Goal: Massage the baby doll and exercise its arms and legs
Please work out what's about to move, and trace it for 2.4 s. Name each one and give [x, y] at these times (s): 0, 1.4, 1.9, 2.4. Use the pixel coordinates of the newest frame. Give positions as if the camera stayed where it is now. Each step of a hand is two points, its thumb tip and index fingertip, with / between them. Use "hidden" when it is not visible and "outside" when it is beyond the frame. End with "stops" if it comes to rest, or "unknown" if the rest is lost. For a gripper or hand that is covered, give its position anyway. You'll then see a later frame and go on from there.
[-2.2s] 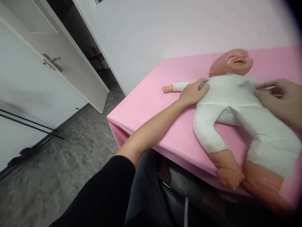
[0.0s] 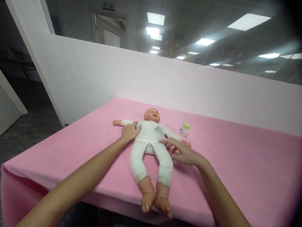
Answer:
left hand: [141, 125]/[138, 126] [147, 125]/[147, 122] [146, 122]/[146, 124] [146, 125]/[147, 125]
right hand: [169, 156]/[161, 143] [155, 136]/[154, 128] [156, 135]/[156, 130] [156, 138]/[156, 132]

